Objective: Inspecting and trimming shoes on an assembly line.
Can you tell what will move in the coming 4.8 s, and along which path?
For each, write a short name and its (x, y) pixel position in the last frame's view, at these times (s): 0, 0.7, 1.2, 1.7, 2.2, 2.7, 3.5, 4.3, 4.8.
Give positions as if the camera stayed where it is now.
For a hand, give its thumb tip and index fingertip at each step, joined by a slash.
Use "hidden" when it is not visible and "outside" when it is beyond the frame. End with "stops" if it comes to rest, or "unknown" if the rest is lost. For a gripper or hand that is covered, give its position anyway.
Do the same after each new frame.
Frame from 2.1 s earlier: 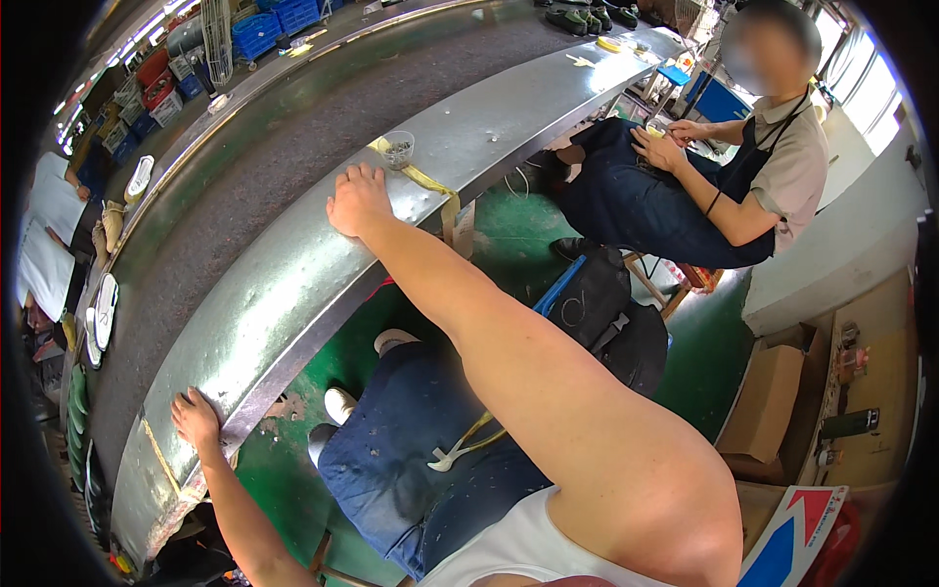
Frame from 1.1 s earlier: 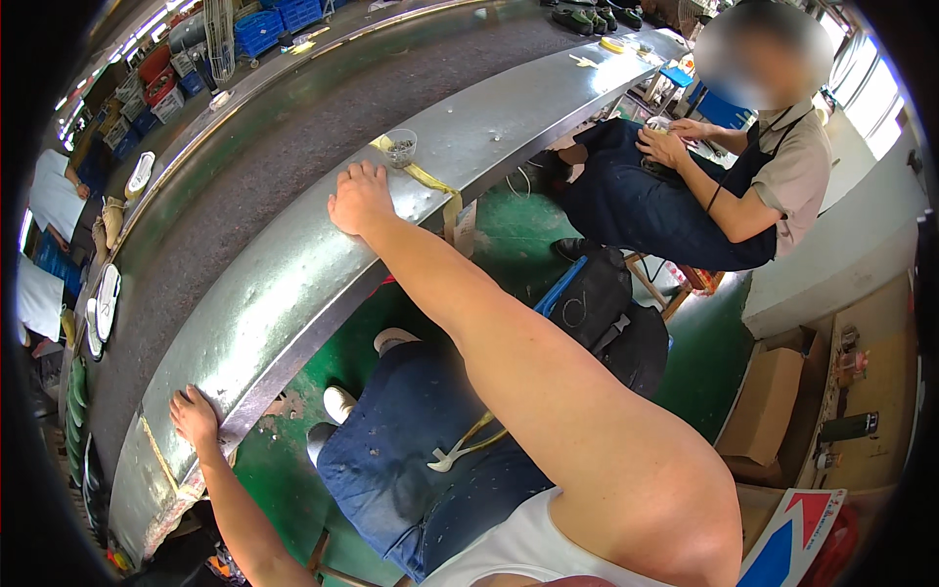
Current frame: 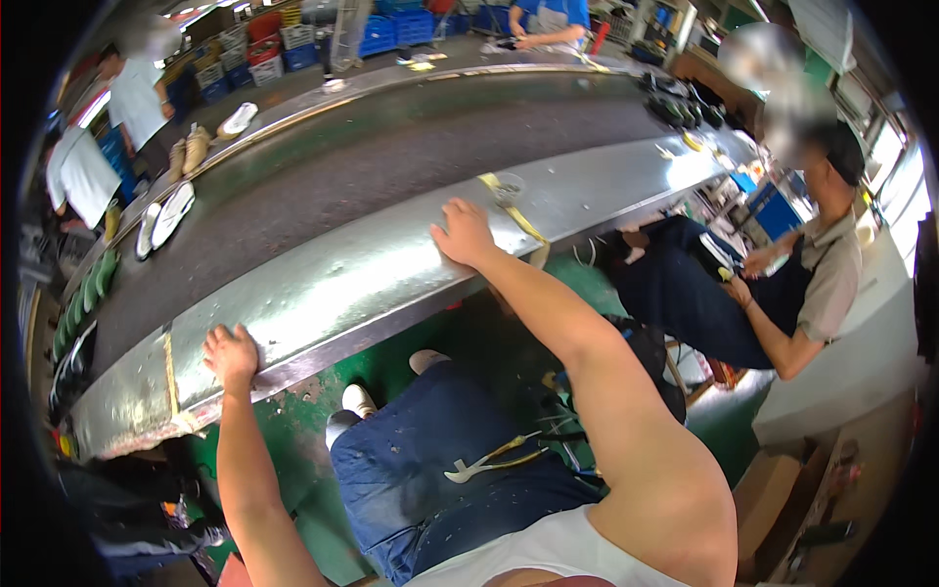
metal lasting pliers with yellow handles: (484, 464) (486, 462) (408, 283) (399, 229) stops
right hand: (432, 230)/(444, 210) (530, 468)/(509, 445) (431, 325)/(434, 305) (421, 241)/(430, 215) (414, 228)/(429, 198) (412, 227)/(429, 200) (413, 226)/(428, 201) (416, 226)/(429, 202) (427, 231)/(436, 206)

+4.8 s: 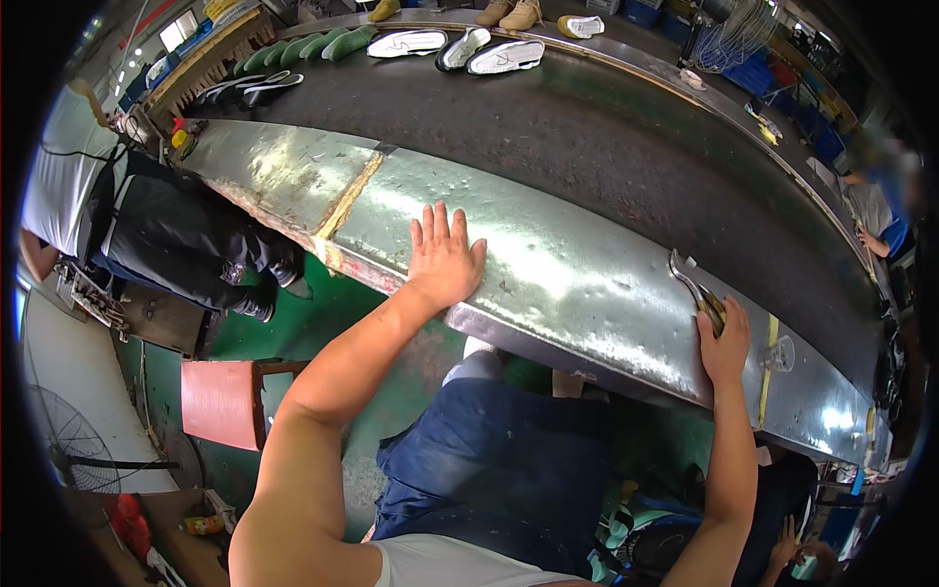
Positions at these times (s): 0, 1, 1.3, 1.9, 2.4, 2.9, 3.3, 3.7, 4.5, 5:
metal lasting pliers with yellow handles: (697, 289) (707, 327) (704, 328) (684, 294) (687, 283) (686, 350) (635, 509) (589, 480) (562, 432) (584, 496)
black shoe with white insole marked S: (464, 48) (464, 48) (474, 54) (454, 94) (518, 454) (515, 496) (536, 491) (520, 497) (522, 460) (525, 485)
left hand: (482, 244)/(455, 211) (448, 56)/(427, 70) (454, 61)/(440, 74) (463, 100)/(449, 113) (464, 485)/(471, 422) (575, 503)/(576, 452) (564, 460)/(577, 419) (531, 458)/(545, 427) (546, 406)/(546, 386) (544, 442)/(554, 410)
right hand: (705, 318)/(726, 303) (709, 343)/(730, 315) (705, 343)/(726, 315) (692, 324)/(716, 300) (690, 307)/(709, 290) (678, 380)/(706, 362) (615, 537)/(612, 524) (558, 512)/(574, 491) (553, 471)/(568, 446) (569, 523)/(568, 513)

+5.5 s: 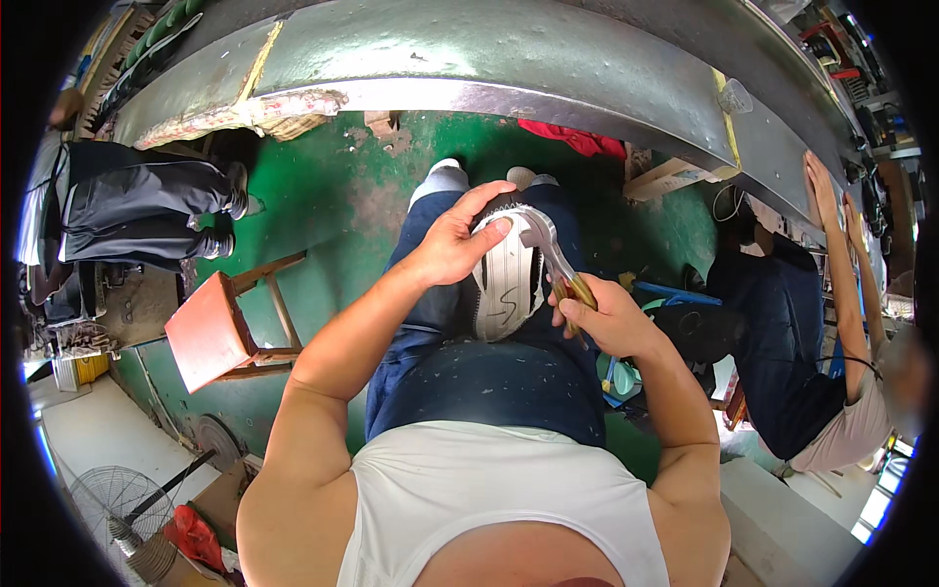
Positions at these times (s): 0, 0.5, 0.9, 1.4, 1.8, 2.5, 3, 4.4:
metal lasting pliers with yellow handles: (555, 260) (542, 261) (555, 267) (572, 233) (570, 229) (542, 287) (550, 277) (554, 231)
black shoe with white insole marked S: (508, 269) (505, 268) (505, 265) (517, 260) (523, 261) (531, 261) (532, 250) (527, 254)
left hand: (506, 226)/(514, 189) (502, 223)/(510, 188) (505, 215)/(508, 181) (511, 226)/(512, 225) (503, 269)/(521, 237) (509, 286)/(496, 251) (496, 246)/(495, 237) (521, 272)/(536, 238)
right hand: (561, 303)/(552, 297) (548, 295)/(555, 272) (562, 308)/(559, 302) (543, 273)/(569, 256) (556, 277)/(574, 255) (580, 312)/(579, 286) (574, 310)/(574, 270) (564, 255)/(575, 256)

